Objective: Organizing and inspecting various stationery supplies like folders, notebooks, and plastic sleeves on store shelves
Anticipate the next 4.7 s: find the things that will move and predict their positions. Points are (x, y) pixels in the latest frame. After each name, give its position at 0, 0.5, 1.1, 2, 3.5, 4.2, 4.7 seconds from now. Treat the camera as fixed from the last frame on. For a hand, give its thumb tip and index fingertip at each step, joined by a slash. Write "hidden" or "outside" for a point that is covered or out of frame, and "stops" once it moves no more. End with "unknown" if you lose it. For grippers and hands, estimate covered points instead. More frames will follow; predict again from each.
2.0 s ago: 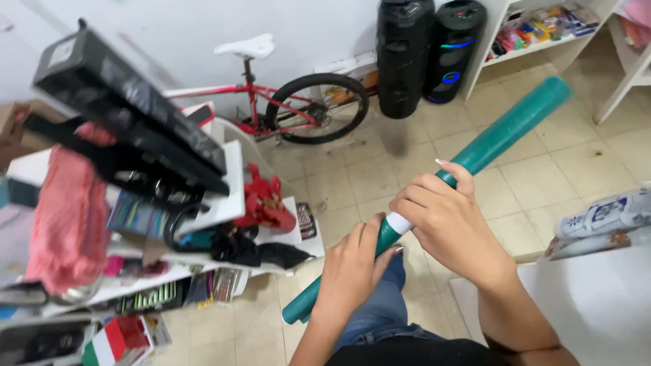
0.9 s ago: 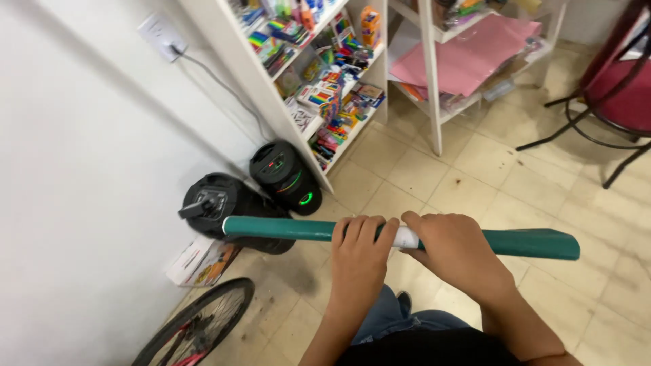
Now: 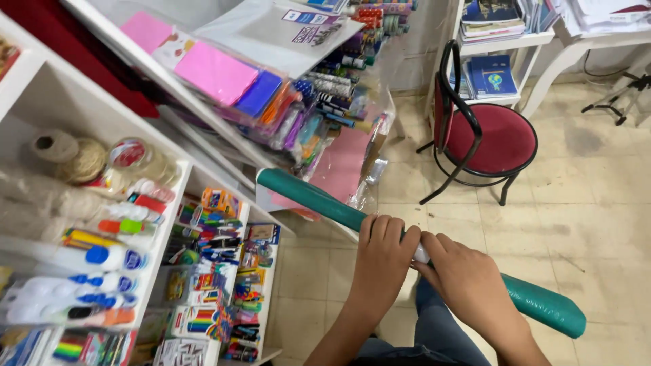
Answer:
green paper roll: (417, 251) (425, 97) (393, 38) (405, 19) (399, 33) (387, 57) (385, 54)
left hand: (403, 233)/(410, 237) (426, 83)/(430, 80) (359, 33)/(361, 24) (324, 65)/(309, 38) (365, 85)/(354, 59) (362, 61)/(363, 51) (364, 53)/(365, 48)
right hand: (414, 264)/(430, 256) (432, 119)/(431, 98) (412, 56)/(408, 44) (410, 24)/(401, 22) (410, 32)/(407, 33) (377, 69)/(372, 62) (392, 62)/(383, 59)

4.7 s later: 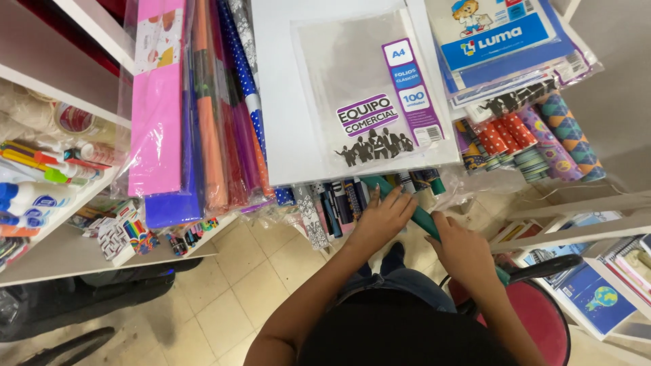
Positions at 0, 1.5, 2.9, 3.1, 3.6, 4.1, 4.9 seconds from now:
green paper roll: (432, 227) (480, 212) hidden hidden hidden hidden hidden
left hand: (408, 205)/(416, 199) (472, 187)/(477, 183) (440, 173)/(455, 153) (425, 187)/(446, 158) (419, 151)/(422, 116) (466, 101)/(463, 68) (473, 53)/(474, 27)
right hand: (431, 240)/(434, 220) (483, 234)/(490, 210) (441, 178)/(455, 141) (451, 159)/(476, 131) (452, 85)/(466, 58) (458, 73)/(476, 39) (470, 61)/(472, 41)

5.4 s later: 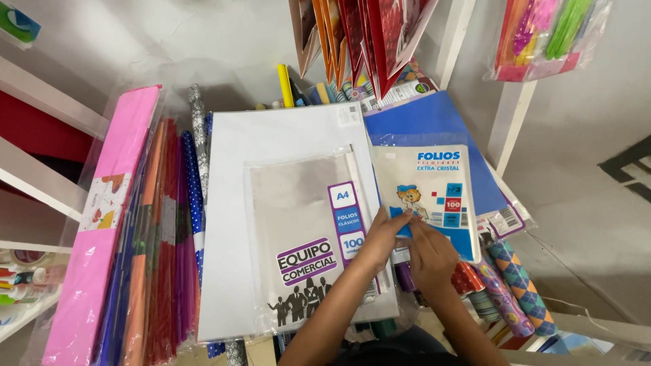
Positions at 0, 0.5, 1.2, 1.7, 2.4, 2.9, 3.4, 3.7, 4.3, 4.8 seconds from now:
Luma plastic sleeves pack: (423, 198) (365, 213) (313, 226) (317, 222) (298, 229) stops
blue folder with clear cover: (432, 130) (432, 130) (432, 130) (432, 130) (432, 130) (432, 130) (445, 170) (423, 189) (342, 223) (312, 238)
left hand: (416, 205)/(403, 196) (347, 253)/(340, 224) (273, 280)/(255, 268) (310, 268)/(298, 239) (417, 237)/(413, 204) (408, 228)/(411, 203) (431, 234)/(441, 221) (400, 238)/(413, 226) (319, 271)/(328, 259) (300, 282)/(284, 261)
right hand: (408, 235)/(407, 220) (374, 268)/(372, 234) (346, 282)/(330, 246) (333, 290)/(327, 244) (428, 238)/(439, 211) (417, 247)/(421, 210) (446, 228)/(438, 209) (439, 240)/(426, 220) (393, 250)/(405, 224) (326, 298)/(330, 246)

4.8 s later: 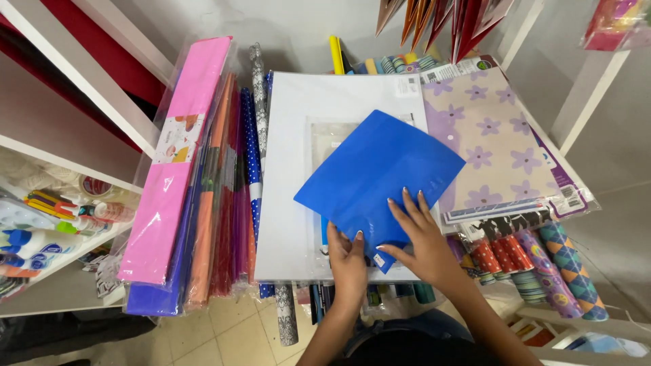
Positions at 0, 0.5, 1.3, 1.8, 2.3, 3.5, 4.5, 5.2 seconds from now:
blue folder with clear cover: (379, 185) (386, 180) (366, 176) (448, 189) (413, 175) (411, 197) (386, 189) (359, 184)
left hand: (358, 231)/(341, 210) (387, 228)/(389, 223) (326, 211)/(335, 206) (409, 256)/(407, 255) (414, 256)/(418, 243) (287, 229)/(271, 220) (418, 281)/(426, 235) (399, 243)/(399, 209)
right hand: (382, 248)/(390, 200) (400, 221)/(399, 185) (401, 248)/(396, 214) (418, 248)/(415, 205) (458, 209)/(437, 198) (441, 217)/(467, 169) (434, 209)/(439, 173) (405, 222)/(410, 197)

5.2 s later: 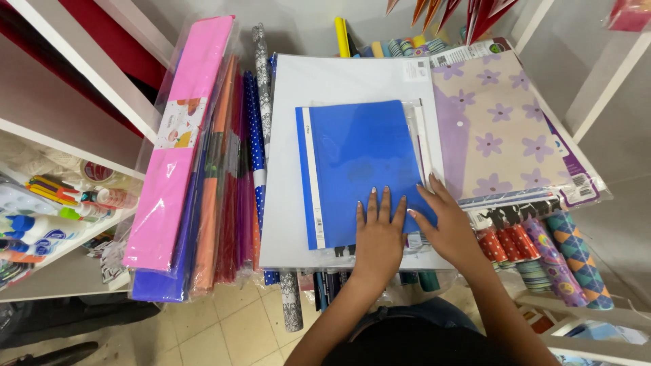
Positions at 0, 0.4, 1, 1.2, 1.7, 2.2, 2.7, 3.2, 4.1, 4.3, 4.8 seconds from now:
blue folder with clear cover: (364, 173) (346, 178) stops
purple floral envelope folder: (496, 127) (496, 127) (496, 127) (496, 127) (494, 114) (504, 119) (437, 165) (395, 168) (389, 176) (376, 165) (386, 167)
left hand: (405, 233)/(405, 198) (440, 245)/(437, 202) (481, 208)/(481, 171) (481, 208)/(476, 168) (466, 200)/(478, 172) (495, 210)/(508, 169) (431, 258)/(444, 204) (363, 217)/(345, 185) (364, 230)/(351, 188) (406, 272)/(412, 223) (405, 258)/(402, 216)
right hand: (411, 212)/(417, 187) (436, 223)/(431, 190) (499, 194)/(528, 166) (501, 190)/(544, 160) (491, 174)/(512, 172) (538, 195)/(536, 183) (474, 238)/(455, 223) (423, 226)/(402, 201) (396, 231)/(381, 204) (409, 251)/(427, 200) (411, 222)/(426, 206)

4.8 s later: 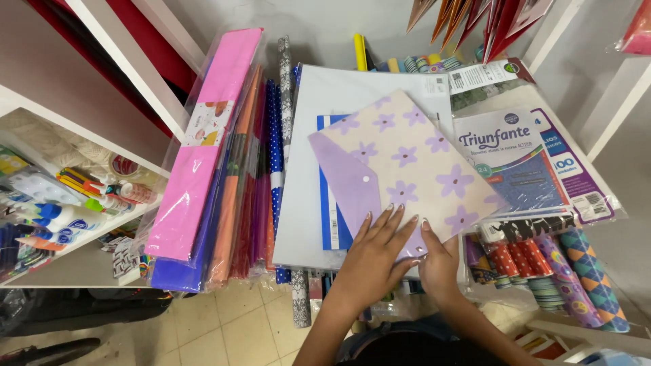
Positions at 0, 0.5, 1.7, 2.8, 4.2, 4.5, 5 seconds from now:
purple floral envelope folder: (402, 173) (394, 176) (376, 176) (357, 178) stops
Triunfante paper refill pack: (511, 163) (511, 163) (511, 163) (502, 158) (484, 192) (457, 182) (443, 179)
left hand: (419, 260)/(417, 219) (363, 246)/(385, 219) (419, 238)/(420, 203) (492, 213)/(487, 188) (455, 187)/(427, 155) (436, 208)/(415, 156) (402, 226)/(381, 177)
right hand: (424, 228)/(440, 213) (436, 212)/(472, 189) (428, 228)/(441, 196) (501, 206)/(536, 175) (493, 222)/(480, 207) (450, 251)/(462, 199) (426, 269)/(446, 218)

